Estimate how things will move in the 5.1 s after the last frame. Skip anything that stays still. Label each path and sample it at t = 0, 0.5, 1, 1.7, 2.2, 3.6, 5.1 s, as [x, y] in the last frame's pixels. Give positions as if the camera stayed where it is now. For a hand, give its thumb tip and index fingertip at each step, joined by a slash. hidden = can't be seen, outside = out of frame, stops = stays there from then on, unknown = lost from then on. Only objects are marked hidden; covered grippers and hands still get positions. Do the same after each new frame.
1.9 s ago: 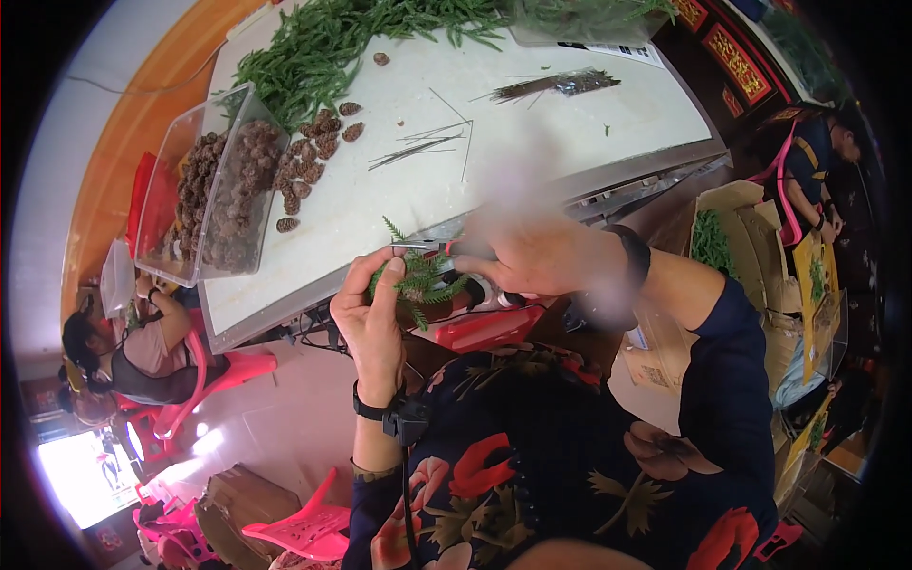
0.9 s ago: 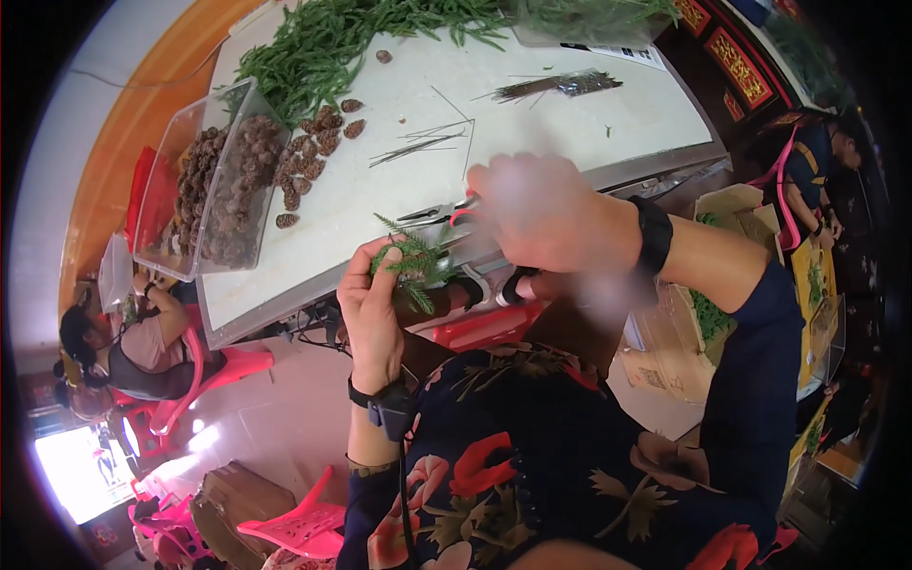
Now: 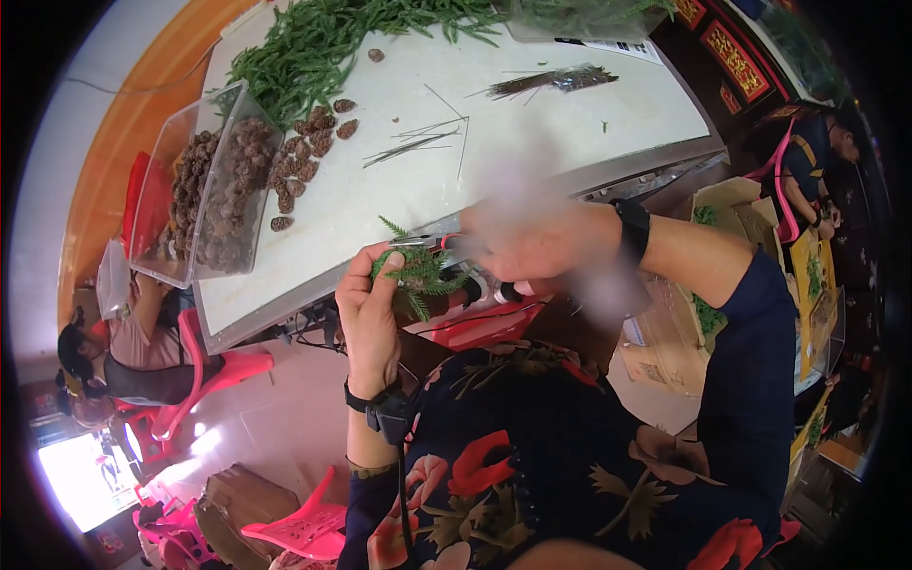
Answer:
red-handled pliers: [440, 242] [437, 242] [478, 154] [519, 116] stops
green sprig with pine cone attached: [416, 272] [415, 272] [404, 267] [506, 278] [478, 282] hidden hidden
left hand: [395, 256]/[401, 249] [394, 255]/[401, 246] [382, 258]/[385, 239] [482, 266]/[468, 212] [471, 289]/[435, 212] [522, 131]/[511, 144] [259, 284]/[255, 294]
right hand: [489, 266]/[490, 254] [468, 252]/[479, 237] [490, 214]/[483, 187] [503, 240]/[483, 209] [493, 243]/[502, 242] [667, 113]/[671, 122] [471, 178]/[484, 195]

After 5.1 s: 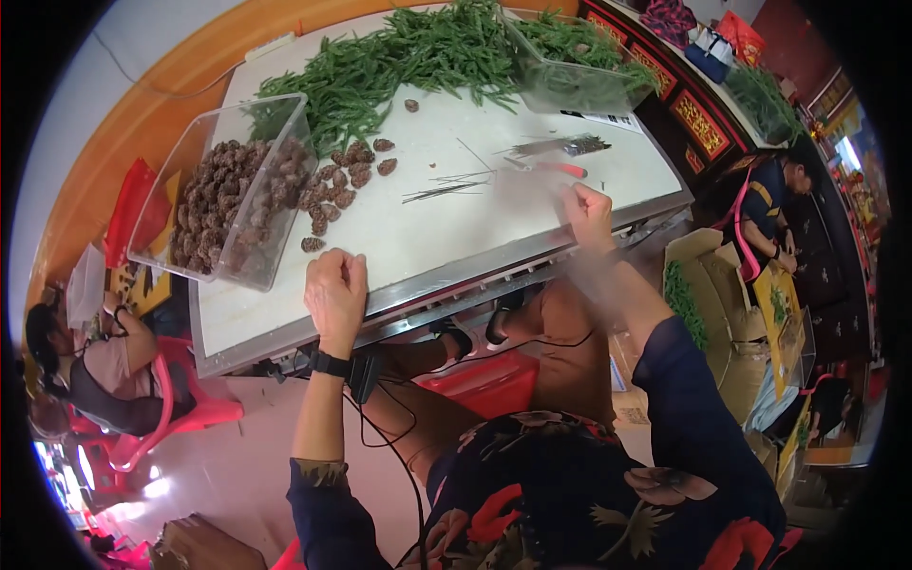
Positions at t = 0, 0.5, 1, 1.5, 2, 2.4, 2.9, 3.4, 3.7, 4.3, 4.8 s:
small brown pine cone: [386, 167] [386, 167] [386, 167] [386, 167] [386, 167] [377, 158] [432, 252] [436, 264] [435, 266] [435, 273] [428, 271]
thin metal wire: hidden hidden hidden hidden hidden hidden [594, 185] [612, 216] [616, 220] [617, 232] [631, 235]
left hand: [358, 258]/[347, 271] [452, 208]/[440, 201] [503, 148]/[498, 148] [506, 148]/[500, 148] [493, 145]/[485, 133] [473, 124]/[467, 110] [565, 197]/[556, 180] [587, 216]/[577, 200] [589, 222]/[579, 206] [598, 240]/[587, 224] [588, 239]/[580, 223]
right hand: [564, 190]/[567, 206] [592, 186]/[592, 194] [618, 164]/[629, 183] [607, 162]/[603, 177] [584, 150]/[572, 152] [598, 165]/[597, 176] [613, 202]/[603, 195] [620, 225]/[621, 220] [624, 230]/[627, 224] [623, 243]/[627, 237] [639, 244]/[642, 242]

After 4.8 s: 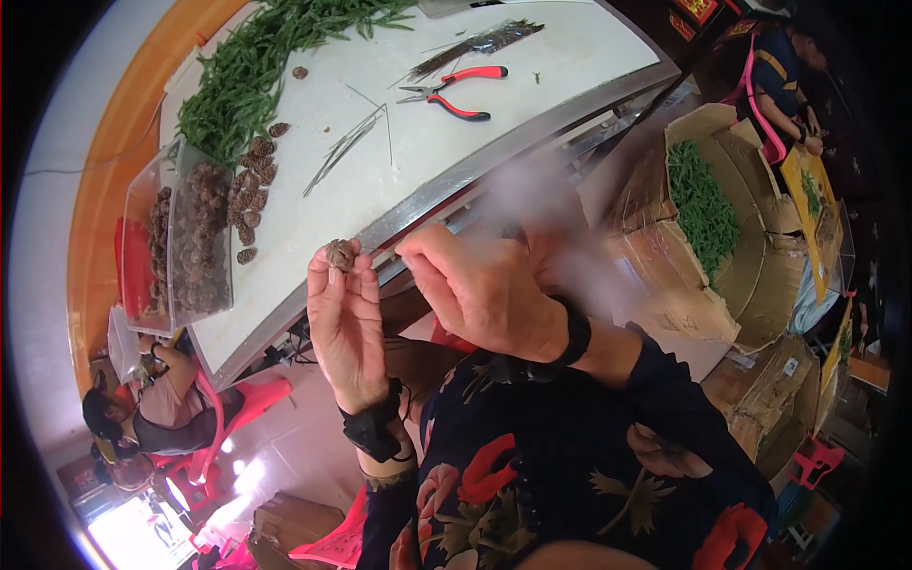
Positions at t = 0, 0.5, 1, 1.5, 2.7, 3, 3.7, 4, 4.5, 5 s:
small brown pine cone: [339, 255] [338, 261] [348, 266] [354, 269] [370, 269] [379, 270] [391, 273] [400, 272] [403, 273] [413, 275]
thin metal wire: [388, 255] [387, 262] [380, 265] [386, 271] [403, 271] [403, 268] [380, 274] [388, 275] [395, 274] [402, 276]
left hand: [331, 278]/[327, 250] [326, 281]/[327, 248] [336, 282]/[341, 250] [337, 283]/[338, 254] [343, 283]/[355, 248] [349, 282]/[365, 249] [361, 280]/[371, 248] [370, 278]/[382, 248] [373, 276]/[384, 250] [383, 275]/[394, 256]
right hand: [416, 259]/[417, 256] [417, 266]/[419, 266] [410, 268]/[409, 265] [411, 268]/[411, 257] [438, 272]/[431, 261] [429, 271]/[425, 260] [420, 270]/[421, 265] [421, 272]/[427, 266] [427, 271]/[433, 268] [430, 267]/[431, 267]

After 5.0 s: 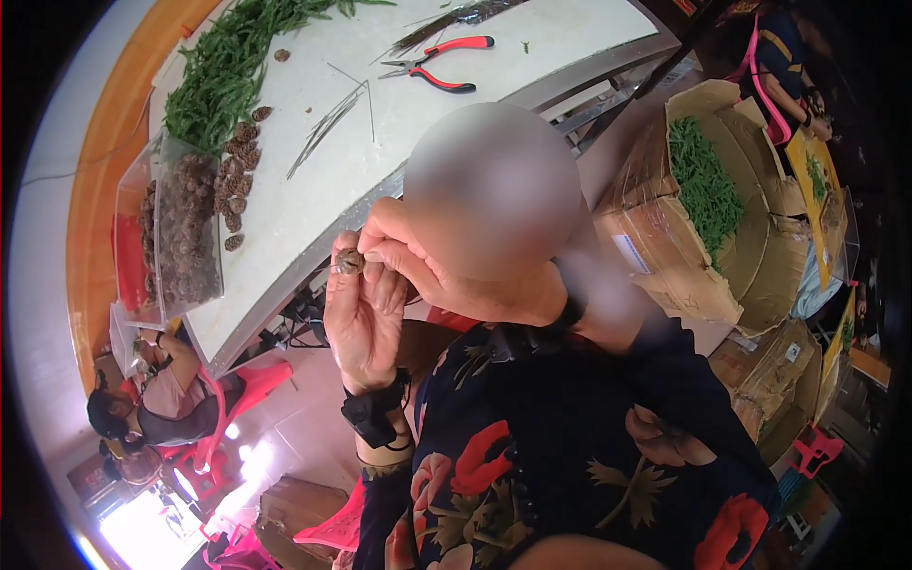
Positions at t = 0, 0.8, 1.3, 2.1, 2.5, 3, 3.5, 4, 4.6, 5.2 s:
small brown pine cone: [349, 262] [351, 260] [353, 254] [366, 268] [321, 292] [262, 351] [246, 386] [230, 400] [244, 385] [249, 382]
thin metal wire: [349, 261] [347, 263] [352, 258] [359, 266] [310, 295] [256, 350] [244, 378] [228, 388] [234, 365] hidden
left hand: [339, 260]/[350, 238] [338, 260]/[347, 242] [319, 265]/[339, 227] [340, 276]/[368, 246] [306, 301]/[324, 272] [244, 356]/[262, 330] [230, 386]/[253, 373] [220, 398]/[236, 390] [234, 379]/[250, 374] [242, 374]/[252, 374]

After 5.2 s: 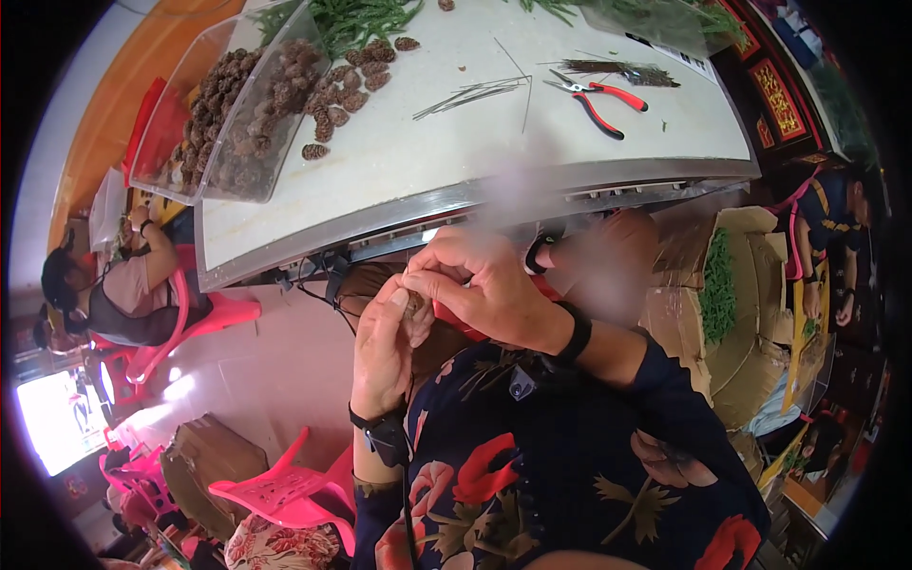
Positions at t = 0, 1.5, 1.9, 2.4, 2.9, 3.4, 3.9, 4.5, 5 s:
small brown pine cone: [412, 301] [483, 271] [510, 263] [518, 273] [536, 225] [676, 232] [742, 150] stops
thin metal wire: hidden hidden hidden hidden hidden [676, 197] [739, 127] [730, 117] [736, 123]
green fir sprig: hidden hidden hidden hidden hidden hidden hidden [668, 11] [644, 15]
left hand: [405, 286]/[421, 293] [495, 273]/[493, 270] [515, 260]/[512, 253] [524, 273]/[533, 269] [533, 222]/[531, 212] [682, 239]/[667, 222] [658, 9]/[641, 0] [656, 8]/[664, 4] [632, 3]/[620, 0]
right hand: [416, 276]/[418, 273] [517, 274]/[507, 258] [549, 244]/[543, 227] [540, 266]/[533, 242] [570, 222]/[553, 213] [695, 209]/[680, 212] [746, 136]/[737, 141] [734, 122]/[729, 124] [741, 131]/[734, 133]

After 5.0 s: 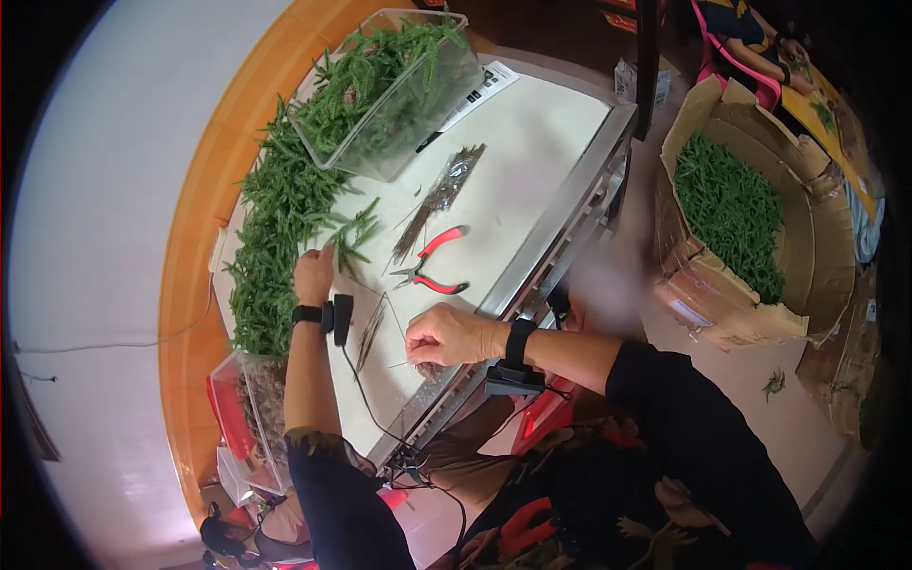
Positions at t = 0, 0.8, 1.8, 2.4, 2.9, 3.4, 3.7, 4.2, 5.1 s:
small brown pine cone: [428, 370] [377, 421] [323, 534] [342, 528] [347, 520] [346, 525] [344, 528] [339, 545] [338, 535]
thin metal wire: [403, 363] [363, 415] hidden hidden hidden hidden hidden hidden hidden
green fir sprig: [349, 237] [277, 373] [301, 523] [322, 514] [323, 509] [333, 514] [336, 520] [333, 535] [331, 534]
left hand: [328, 256]/[325, 258] [263, 388]/[262, 391] [284, 532]/[274, 519] [317, 513]/[321, 509] [317, 511]/[319, 508] [333, 515]/[334, 509] [328, 519]/[332, 513] [328, 530]/[327, 524] [319, 533]/[326, 528]
right hand: [414, 362]/[419, 359] [369, 415]/[375, 416] [314, 530]/[316, 522] [335, 523]/[337, 517] [341, 507]/[343, 506] [342, 517]/[339, 517] [353, 529]/[343, 525] [350, 545]/[333, 545] [349, 537]/[334, 534]

